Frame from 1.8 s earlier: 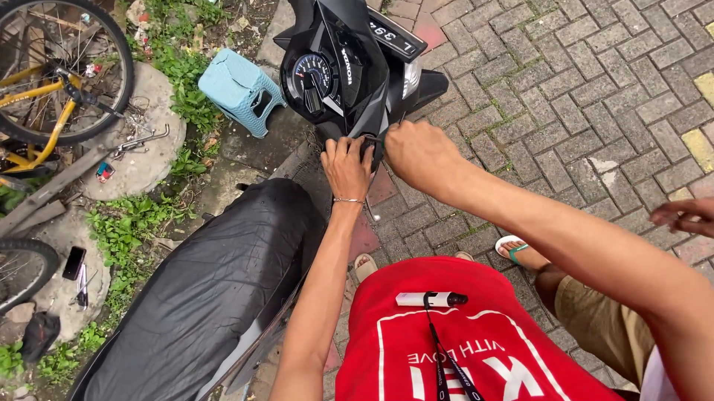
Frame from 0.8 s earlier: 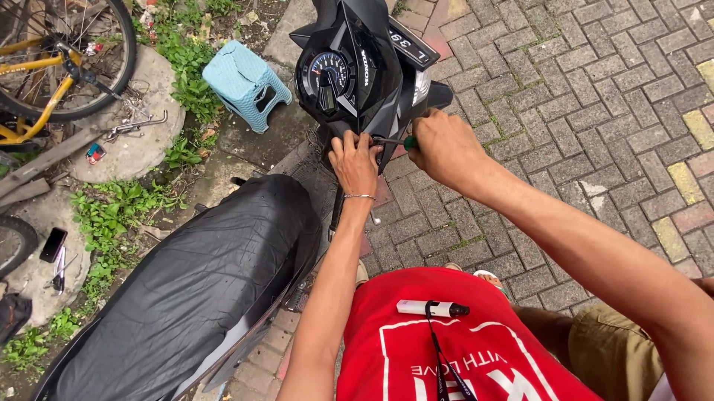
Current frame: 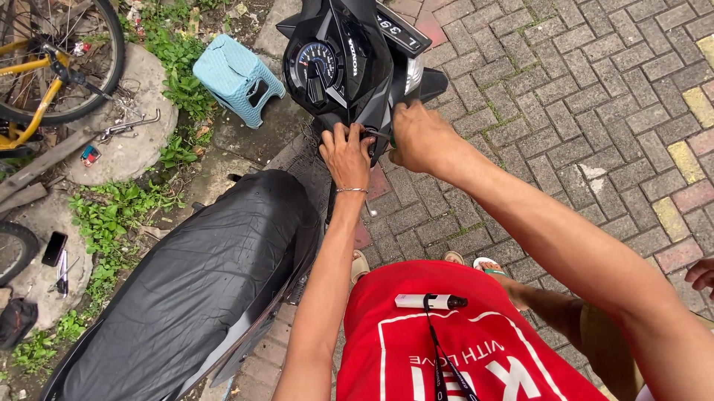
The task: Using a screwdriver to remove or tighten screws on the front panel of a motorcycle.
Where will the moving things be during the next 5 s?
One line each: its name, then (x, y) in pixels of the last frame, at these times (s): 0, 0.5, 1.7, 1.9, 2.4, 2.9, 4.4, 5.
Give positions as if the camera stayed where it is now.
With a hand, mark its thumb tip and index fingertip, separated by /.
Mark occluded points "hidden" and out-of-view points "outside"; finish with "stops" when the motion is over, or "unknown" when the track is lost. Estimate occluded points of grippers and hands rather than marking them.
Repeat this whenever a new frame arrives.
left hand: (371, 138)/(362, 134) (380, 139)/(376, 129) (380, 167)/(374, 143) (379, 167)/(374, 143) (376, 166)/(374, 143) (375, 167)/(374, 144) (380, 162)/(369, 145) (379, 154)/(366, 139)
right hand: (394, 150)/(406, 124) (389, 142)/(401, 128) (406, 145)/(400, 118) (410, 141)/(408, 116) (407, 155)/(409, 122) (400, 150)/(410, 134) (406, 150)/(406, 125) (398, 156)/(410, 132)

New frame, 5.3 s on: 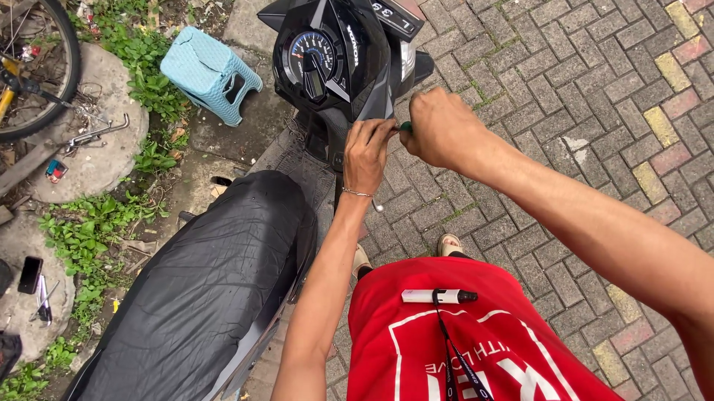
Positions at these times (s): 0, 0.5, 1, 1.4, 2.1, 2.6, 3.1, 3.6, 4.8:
left hand: (391, 132)/(395, 123) (381, 135)/(383, 123) (380, 131)/(380, 127) (378, 131)/(373, 120) (373, 132)/(364, 117) (375, 140)/(356, 130) (379, 133)/(377, 127) (373, 130)/(374, 120) (373, 129)/(360, 123)
right hand: (409, 140)/(423, 127) (416, 149)/(426, 136) (406, 159)/(421, 137) (410, 148)/(434, 145) (410, 149)/(417, 142) (416, 147)/(412, 137) (407, 142)/(422, 160) (422, 159)/(429, 145) (399, 152)/(415, 118)

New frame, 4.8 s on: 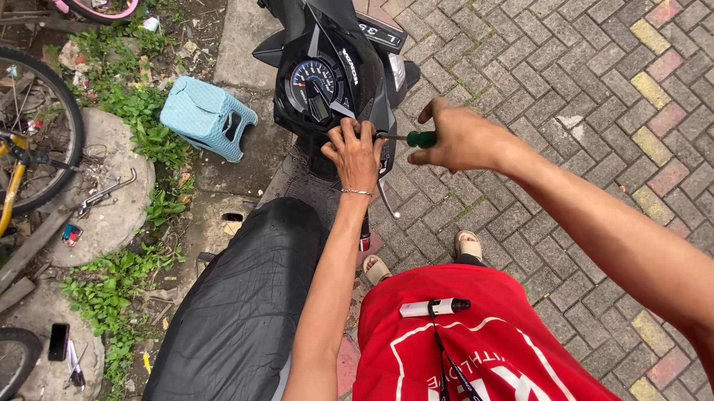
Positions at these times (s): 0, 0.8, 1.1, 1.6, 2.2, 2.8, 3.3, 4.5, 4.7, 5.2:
green-handled screwdriver: (416, 139) (413, 142) (411, 145) (412, 143) (407, 144) (408, 156) (422, 152) (431, 138) (430, 142) (410, 141)
left hand: (382, 142)/(370, 139) (396, 142)/(395, 142) (393, 144)/(393, 139) (395, 146)/(393, 138) (393, 153)/(393, 135) (390, 151)/(397, 148) (390, 152)/(396, 142) (385, 169)/(379, 153) (391, 166)/(384, 149) (393, 165)/(382, 147)
right hand: (417, 159)/(425, 125) (417, 156)/(427, 137) (423, 157)/(433, 147) (417, 142)/(434, 164) (413, 158)/(428, 156) (418, 175)/(430, 163) (408, 169)/(430, 171) (435, 154)/(442, 149) (434, 148)/(447, 156) (424, 156)/(426, 140)

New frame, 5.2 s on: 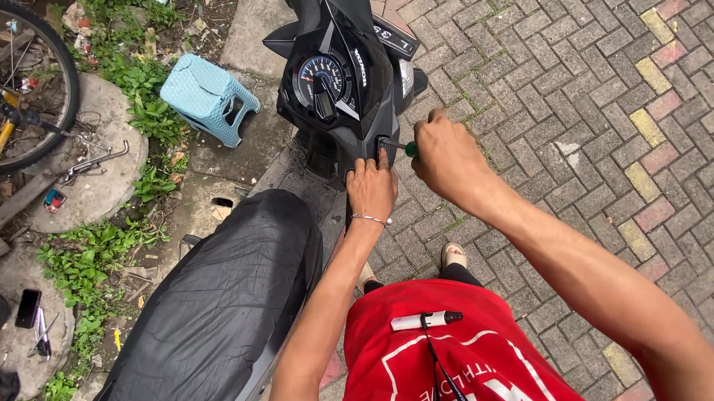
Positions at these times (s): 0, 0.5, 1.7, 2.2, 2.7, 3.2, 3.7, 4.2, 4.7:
left hand: (392, 171)/(383, 151) (400, 140)/(415, 136) (400, 145)/(409, 139) (393, 152)/(403, 144) (400, 154)/(407, 150) (392, 155)/(399, 151) (399, 158)/(409, 150) (397, 151)/(408, 142) (395, 168)/(401, 167)
right hand: (423, 166)/(428, 151) (414, 151)/(423, 166) (425, 169)/(432, 150) (419, 159)/(429, 152) (405, 161)/(431, 173) (416, 174)/(424, 162) (415, 159)/(438, 162) (422, 162)/(436, 161) (420, 158)/(431, 157)

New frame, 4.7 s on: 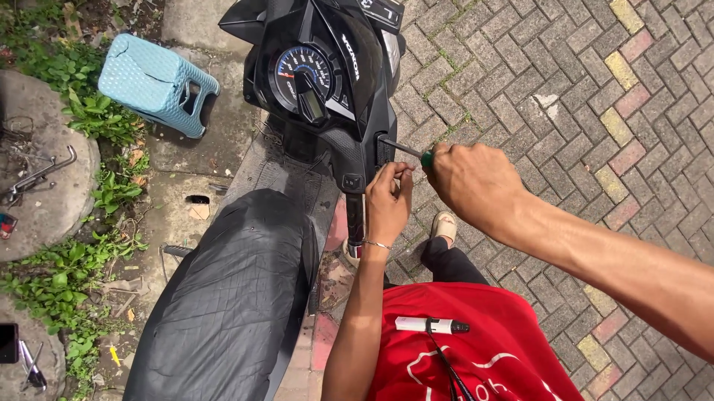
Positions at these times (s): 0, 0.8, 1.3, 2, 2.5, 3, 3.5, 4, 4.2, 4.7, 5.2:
green-handled screwdriver: (427, 159) (469, 176) (534, 271) (494, 247) (444, 203) (443, 204) (442, 201) (436, 197) (433, 193) (436, 183) (432, 183)
left hand: (405, 174)/(412, 173) (408, 201)/(403, 191) (391, 173)/(385, 144) (411, 218)/(406, 221) (410, 178)/(425, 180) (404, 179)/(417, 180) (407, 179)/(421, 180) (405, 175)/(421, 176) (408, 175)/(418, 176) stops
right hand: (440, 169)/(448, 162) (472, 190)/(484, 187) (537, 278)/(537, 286) (505, 262)/(497, 259) (454, 233)/(452, 207) (454, 231)/(451, 204) (458, 229)/(452, 200) (448, 221)/(448, 199) (445, 213)/(444, 205) (463, 209)/(458, 180) (446, 208)/(454, 178)

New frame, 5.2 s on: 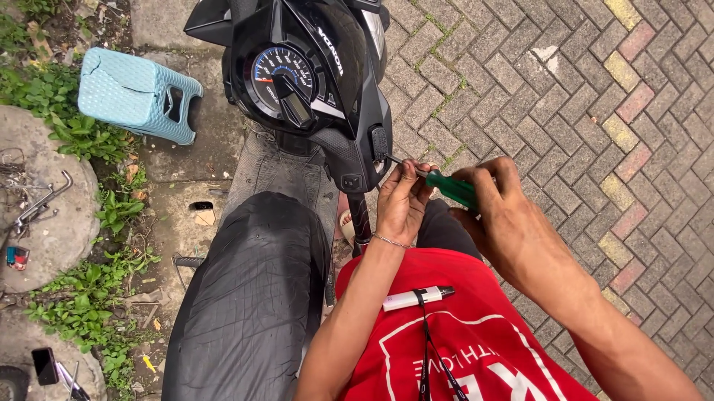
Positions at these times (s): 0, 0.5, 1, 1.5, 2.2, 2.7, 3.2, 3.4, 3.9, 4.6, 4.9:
left hand: (409, 166)/(416, 165) (408, 164)/(415, 161) (410, 163)/(416, 161) (407, 165)/(414, 159) (409, 159)/(414, 158) (412, 162)/(415, 156) (408, 155)/(414, 153) (409, 159)/(413, 156) (407, 160)/(412, 149) (410, 159)/(413, 152) (406, 163)/(411, 159)
right hand: (452, 211)/(458, 177) (448, 206)/(457, 178) (452, 201)/(464, 169) (441, 196)/(466, 168) (455, 204)/(462, 160) (447, 191)/(455, 159) (451, 183)/(464, 178) (443, 198)/(457, 170) (452, 198)/(458, 170) (452, 188)/(462, 159) (445, 211)/(445, 183)

